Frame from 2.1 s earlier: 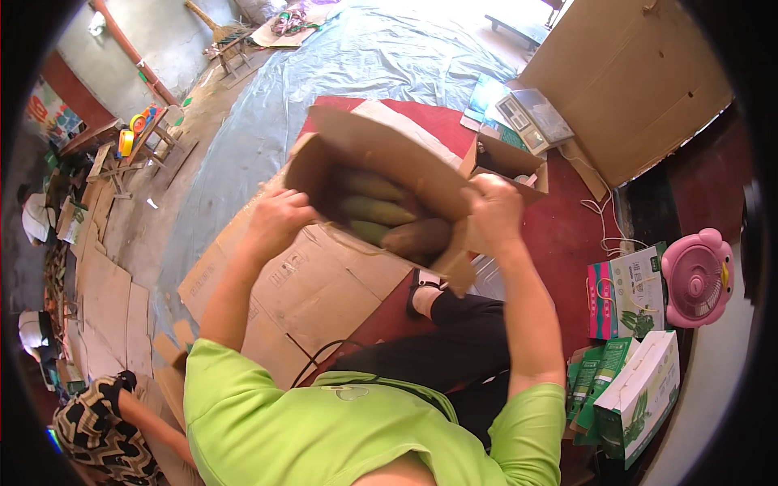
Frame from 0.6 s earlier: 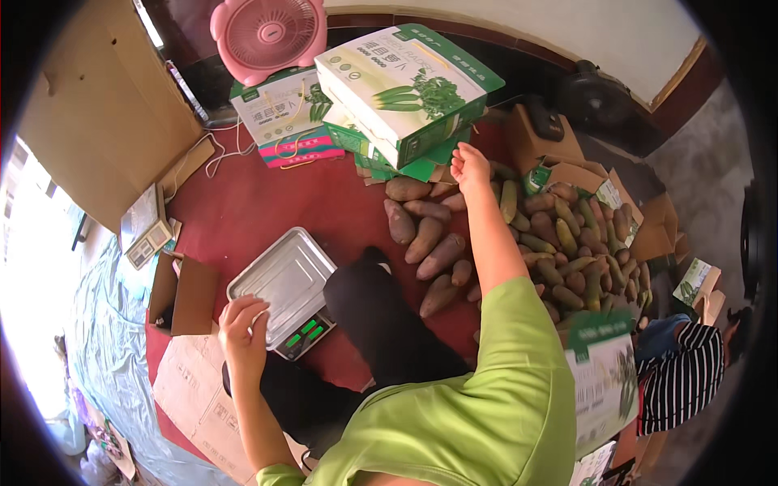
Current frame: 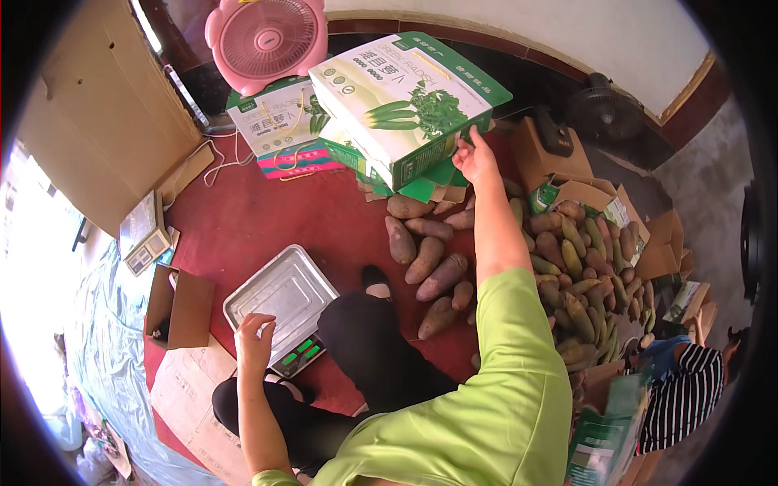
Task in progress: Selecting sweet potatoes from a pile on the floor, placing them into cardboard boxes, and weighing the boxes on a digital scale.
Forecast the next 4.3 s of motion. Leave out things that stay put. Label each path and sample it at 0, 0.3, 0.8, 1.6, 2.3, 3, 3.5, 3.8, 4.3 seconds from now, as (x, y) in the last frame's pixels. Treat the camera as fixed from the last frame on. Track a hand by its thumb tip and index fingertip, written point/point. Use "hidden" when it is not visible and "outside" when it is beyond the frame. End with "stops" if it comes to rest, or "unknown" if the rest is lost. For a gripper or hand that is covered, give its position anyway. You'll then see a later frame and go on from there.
green and white cardboard box with yellow handles: (407, 107) (398, 104) (275, 158) (254, 289) (255, 294) stops
left hand: (272, 325)/(272, 319) (262, 320)/(262, 315) (210, 314)/(211, 308) (236, 329)/(224, 318) (240, 347)/(239, 339) (233, 353)/(236, 338) (231, 364)/(235, 344) (233, 363)/(237, 344) (239, 360)/(238, 328)
right hand: (470, 126)/(465, 134) (449, 107)/(454, 121) (303, 157)/(313, 157) (332, 252)/(326, 252) (330, 256)/(323, 250) (463, 315)/(463, 310) (502, 301)/(519, 284) (503, 300)/(518, 288) (495, 297)/(499, 295)

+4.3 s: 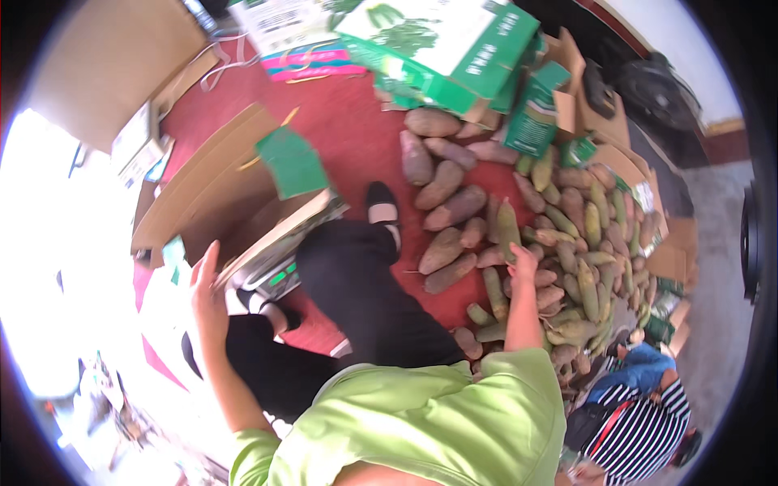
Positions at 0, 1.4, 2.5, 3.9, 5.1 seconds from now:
green sweet potato: (507, 228) hidden (284, 201) stops
small brown sweet potato: (473, 232) (473, 232) (473, 231) (231, 246) hidden
left hand: (216, 289)/(216, 252) (220, 292)/(224, 265) stops
right hand: (508, 243)/(511, 242) (345, 174)/(340, 165) (465, 238)/(465, 230) (235, 240)/(227, 217) (536, 254)/(538, 274)

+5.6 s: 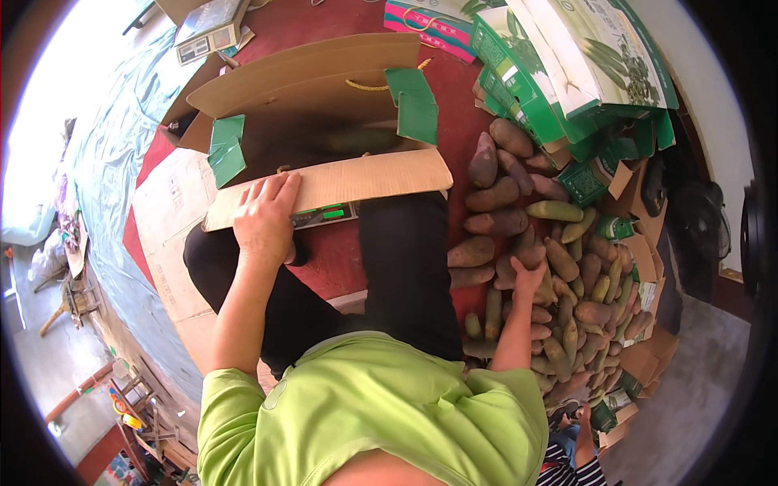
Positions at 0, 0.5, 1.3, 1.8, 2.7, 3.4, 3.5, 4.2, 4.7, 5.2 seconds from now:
green and white cardboard box with yellow handles: (322, 134) (319, 133) (329, 127) (334, 123) (334, 133) (316, 135) (314, 136) (324, 134) (326, 129) (328, 118)
plump brown sweet potato: (530, 252) (422, 83) hidden hidden hidden hidden hidden hidden hidden hidden
long green sweet potato: (536, 278) (536, 278) (536, 278) (525, 277) (522, 262) (524, 144) (474, 127) (321, 129) stops
left hand: (284, 200)/(294, 176) (287, 195)/(296, 174) (272, 199)/(293, 169) (265, 197)/(287, 167) (277, 199)/(295, 174) (292, 199)/(297, 178) (292, 200)/(299, 178) (277, 196)/(296, 171) (269, 196)/(287, 165) (262, 197)/(286, 165)
right hand: (515, 258)/(541, 257) (439, 118)/(473, 53) (482, 179)/(485, 171) (534, 278)/(551, 282) (532, 261)/(545, 256) (555, 183)/(592, 156) (499, 157)/(533, 121) (516, 177)/(518, 167) (456, 281)/(463, 276) (456, 275)/(469, 284)

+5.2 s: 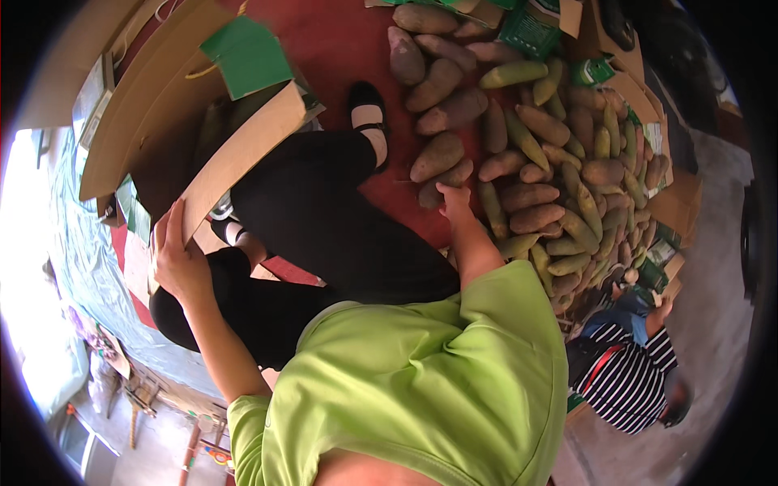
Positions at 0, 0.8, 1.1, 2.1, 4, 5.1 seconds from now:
green and white cardboard box with yellow handles: (188, 128) (192, 131) (183, 134) (187, 160) (200, 128) (206, 120)
long brown sweet potato: (445, 183) (457, 196) (454, 112) (228, 124) stops
right hand: (437, 184)/(456, 186) (444, 199)/(463, 191) (445, 141)/(472, 107) (365, 42)/(368, 17) (373, 184)/(368, 173) (368, 183)/(364, 171)

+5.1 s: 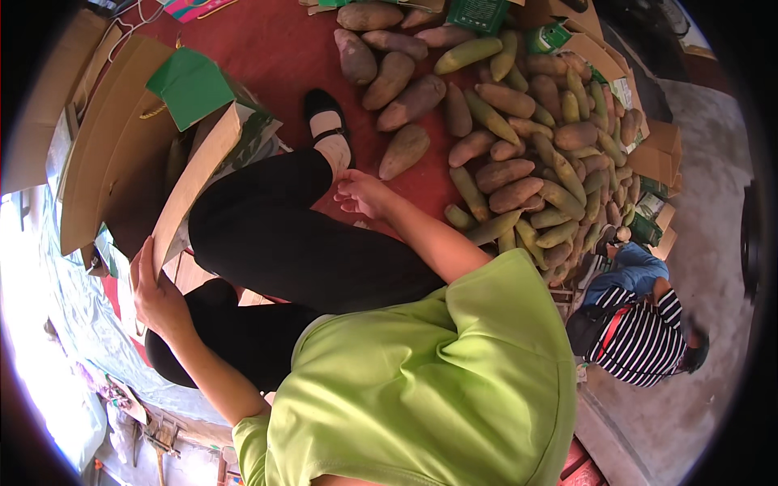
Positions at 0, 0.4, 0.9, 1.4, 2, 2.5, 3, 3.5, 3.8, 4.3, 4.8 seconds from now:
green and white cardboard box with yellow handles: (164, 158) (163, 157) (164, 152) (163, 156) (164, 157) (166, 152) (168, 155) (146, 176) (146, 180) (139, 196) (154, 165)
reddish-brown sweet potato: (515, 194) (515, 194) (515, 194) (515, 194) (515, 194) (515, 194) (510, 197) (493, 197) (438, 152) (147, 131) (201, 136)
right hand: (336, 190)/(330, 179) (334, 188)/(329, 179) (335, 187)/(328, 178) (334, 186)/(327, 177) (338, 184)/(331, 175) (454, 155)/(454, 146) (518, 183)/(541, 184) (507, 190)/(519, 176) (443, 160)/(451, 133) (150, 146)/(124, 98) (388, 108)/(390, 93)

